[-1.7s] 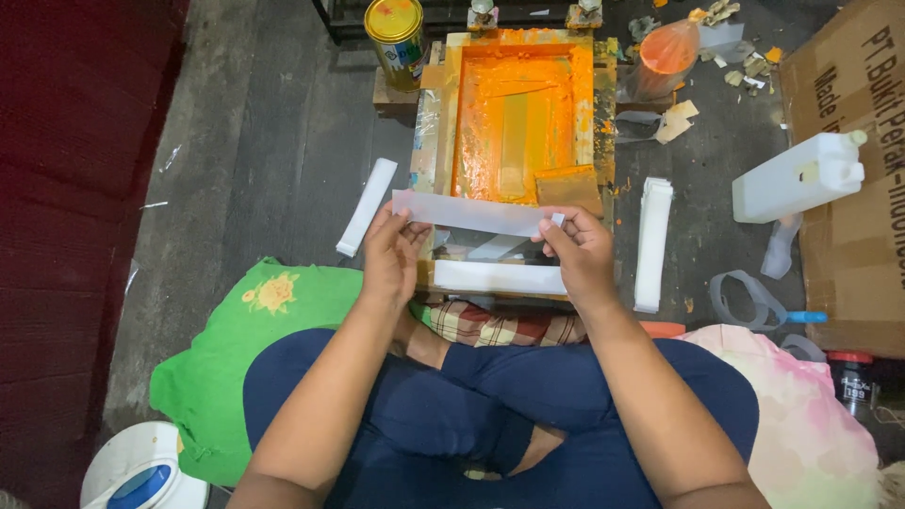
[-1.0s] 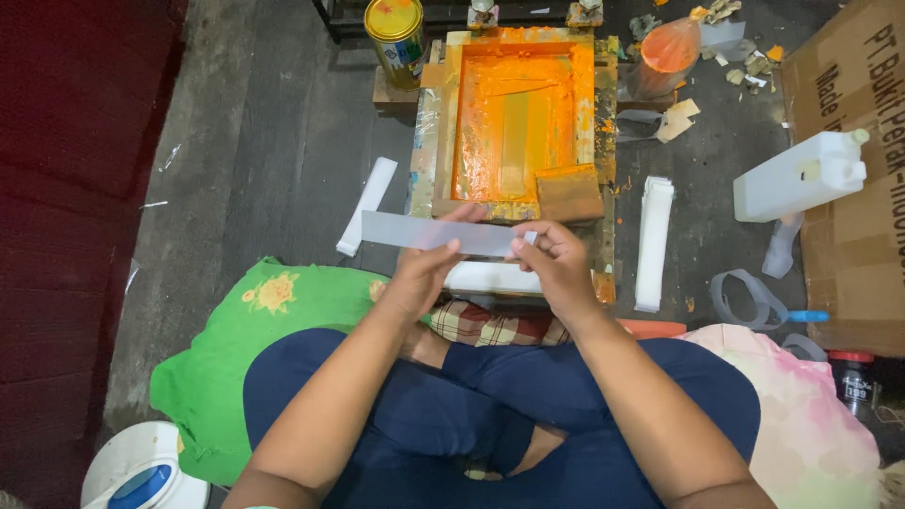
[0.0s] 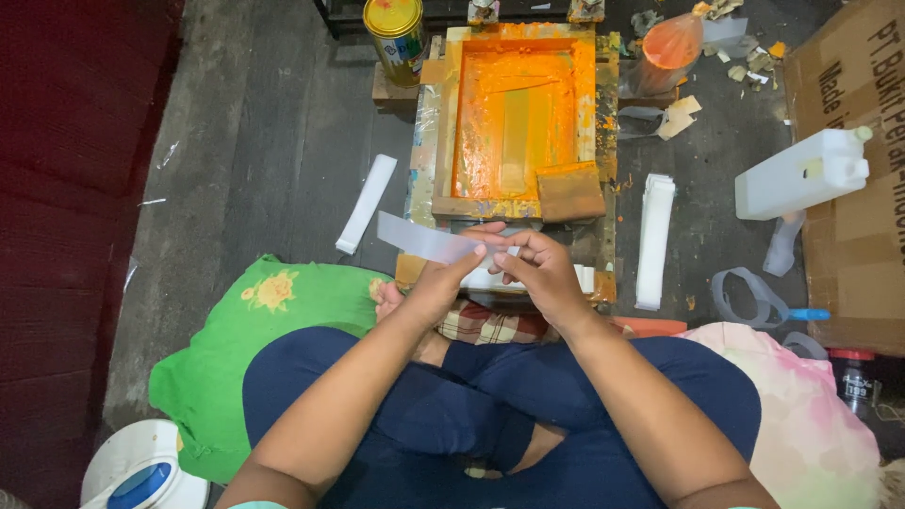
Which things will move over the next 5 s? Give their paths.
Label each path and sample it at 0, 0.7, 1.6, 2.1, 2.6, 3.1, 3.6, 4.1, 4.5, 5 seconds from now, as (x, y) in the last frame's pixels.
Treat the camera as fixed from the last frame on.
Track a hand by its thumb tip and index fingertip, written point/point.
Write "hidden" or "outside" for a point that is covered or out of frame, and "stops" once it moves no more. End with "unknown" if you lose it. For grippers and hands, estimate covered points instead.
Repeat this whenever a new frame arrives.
translucent white strip: (445, 247) (448, 239) (484, 229) (504, 227) (511, 220) (512, 215) (511, 215) (509, 212) stops
left hand: (484, 248)/(500, 240) (467, 226)/(482, 221) (458, 219)/(473, 211) (460, 222)/(472, 212) (447, 219)/(452, 219) (433, 211)/(432, 210) (432, 211)/(430, 208) (432, 210)/(431, 205) (431, 213)/(430, 204) (427, 216)/(430, 205)
right hand: (492, 257)/(494, 246) (515, 241)/(516, 235) (553, 217)/(555, 214) (570, 213)/(572, 210) (577, 210)/(578, 207) (577, 209)/(577, 206) (575, 210)/(576, 205) (576, 212)/(578, 207) stops

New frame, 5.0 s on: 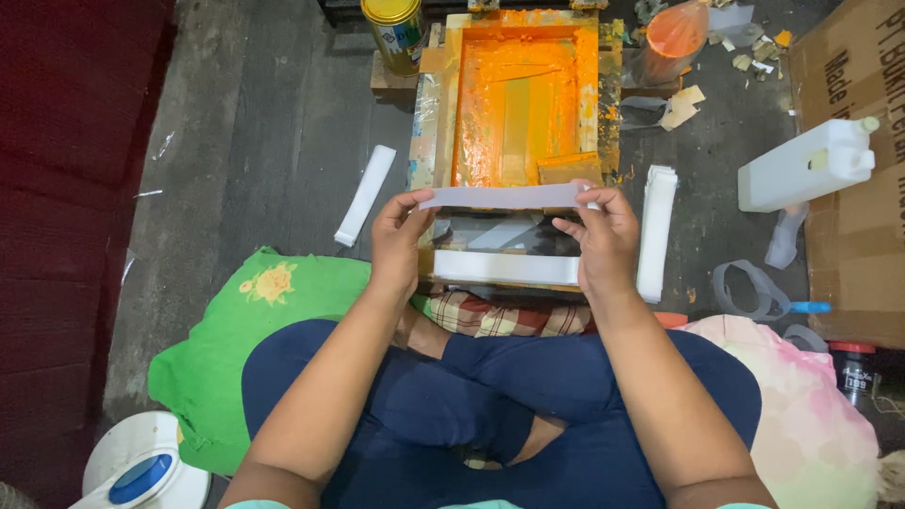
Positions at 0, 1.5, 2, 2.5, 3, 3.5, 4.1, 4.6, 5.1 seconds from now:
translucent white strip: (506, 197) (518, 204) (543, 224) (584, 246) (585, 246) (578, 246) (551, 243) (521, 232) (501, 226)
left hand: (427, 208)/(430, 196) (442, 213)/(435, 196) (463, 225)/(447, 213) (494, 254)/(487, 242) (493, 256)/(486, 243) (488, 253)/(482, 241) (464, 234)/(455, 226) (435, 219)/(424, 217) (414, 213)/(404, 211)
right hand: (582, 208)/(580, 204) (581, 203)/(596, 172) (538, 223)/(535, 197) (501, 244)/(497, 225) (498, 250)/(491, 232) (500, 247)/(494, 231) (508, 238)/(503, 220) (512, 234)/(508, 213) (516, 231)/(512, 209)

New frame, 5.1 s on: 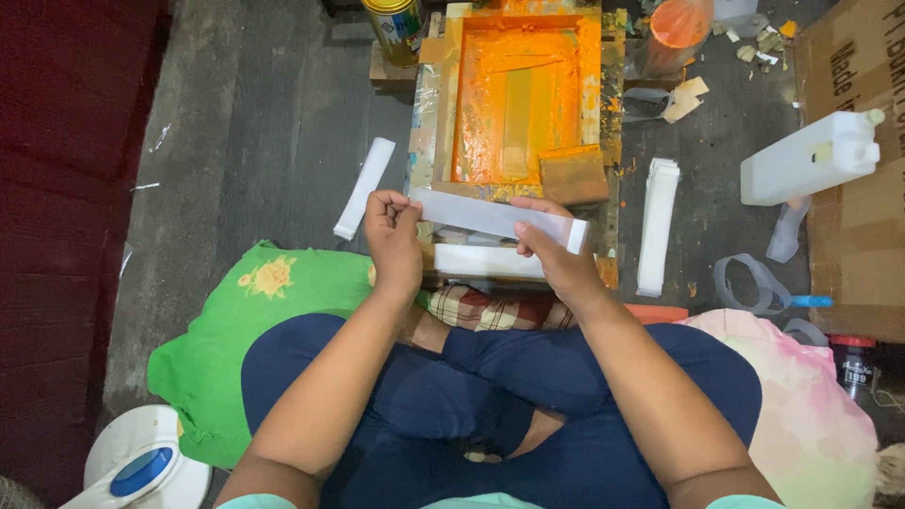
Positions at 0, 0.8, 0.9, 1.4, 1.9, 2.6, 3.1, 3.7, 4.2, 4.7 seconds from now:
translucent white strip: (502, 219) (480, 207) (480, 207) (477, 204) (476, 204) (475, 203) (476, 202) (476, 197) (444, 223) (423, 238)
left hand: (414, 206)/(403, 204) (396, 198)/(386, 201) (395, 198)/(385, 201) (393, 197)/(383, 201) (394, 196)/(381, 199) (390, 195)/(378, 199) (393, 195)/(377, 197) (393, 186)/(399, 168) (466, 218)/(478, 191) (496, 242)/(512, 232)
right hand: (517, 224)/(513, 202) (534, 211)/(531, 191) (538, 209)/(533, 191) (545, 207)/(540, 186) (546, 208)/(540, 186) (550, 206)/(543, 188) (551, 206)/(544, 189) (554, 202)/(546, 187) (519, 226)/(514, 214) (494, 244)/(496, 240)

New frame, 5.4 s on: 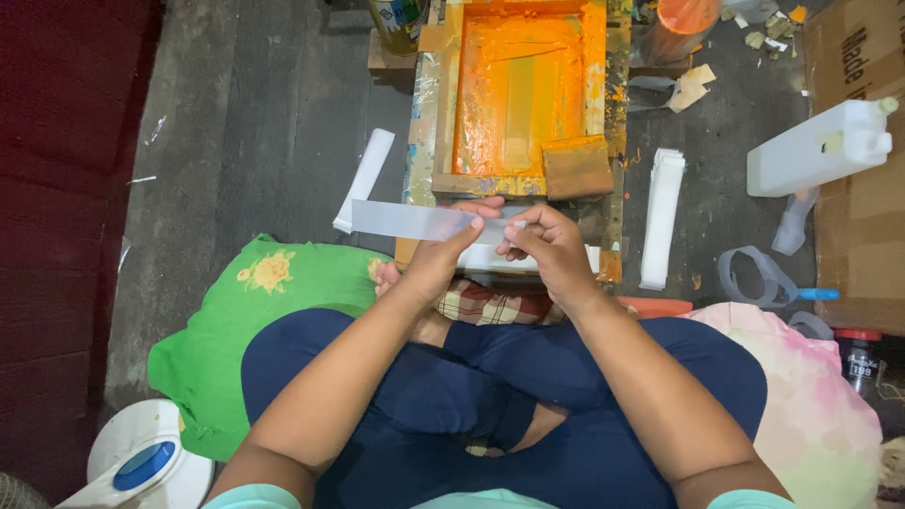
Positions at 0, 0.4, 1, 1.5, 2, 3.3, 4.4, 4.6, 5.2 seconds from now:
translucent white strip: (438, 225) (446, 222) (464, 216) (481, 211) (492, 207) (500, 195) (453, 187) (461, 192) (498, 165)
left hand: (482, 218)/(497, 215) (477, 212)/(488, 207) (465, 201)/(475, 195) (463, 200)/(471, 195) (462, 201)/(471, 195) (476, 217)/(474, 208) (440, 189)/(441, 192) (450, 192)/(450, 190) (482, 218)/(480, 206)
right hand: (505, 229)/(505, 224) (520, 220)/(520, 217) (540, 206)/(540, 204) (559, 195)/(558, 195) (567, 190)/(568, 191) (576, 184)/(576, 184) (503, 256)/(503, 255) (481, 270)/(488, 268) (490, 251)/(501, 251)

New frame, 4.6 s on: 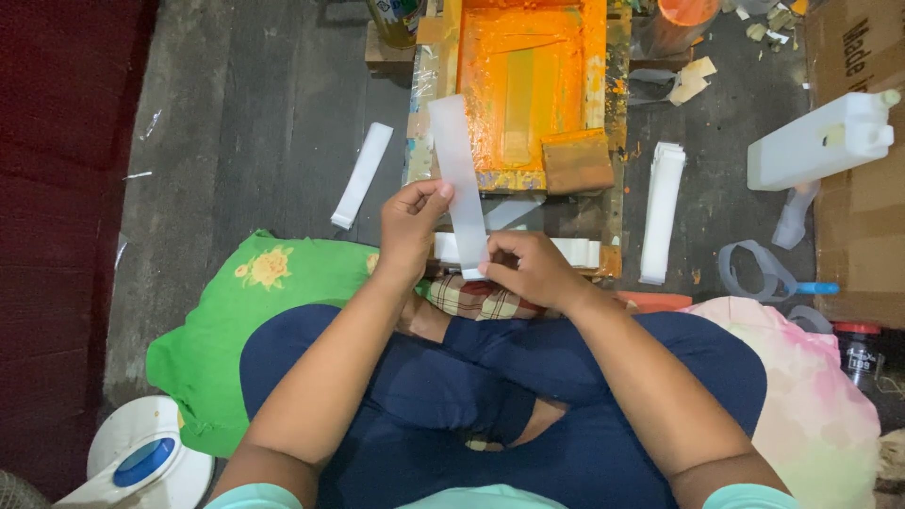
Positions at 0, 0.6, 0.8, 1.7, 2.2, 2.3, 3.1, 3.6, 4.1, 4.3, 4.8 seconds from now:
translucent white strip: (461, 187) (498, 159) (502, 156) (491, 164) (496, 212) (499, 218) (497, 167) (513, 135) stops
wooden screen-printing frame with orange ink: (523, 79) (523, 79) (523, 79) (518, 91) (517, 90) (516, 84) (522, 16) outside stops
wooden squeegee: (577, 160) (577, 160) (577, 160) (574, 164) (578, 164) (577, 158) (613, 23) (619, 6) stops
left hand: (449, 187)/(450, 185) (482, 213)/(480, 201) (479, 210)/(478, 198) (461, 216)/(463, 203) (461, 244)/(468, 231) (460, 248)/(466, 235) (476, 197)/(476, 180) (536, 222)/(523, 185) (542, 235)/(517, 194) (541, 236)/(517, 196) (537, 230)/(519, 186)
right hand: (482, 265)/(489, 263) (490, 246)/(502, 246) (502, 227)/(504, 225) (561, 197)/(568, 159) (562, 192)/(567, 165) (563, 184)/(569, 160) (579, 74)/(612, 10) (586, 66)/(610, 15) stops

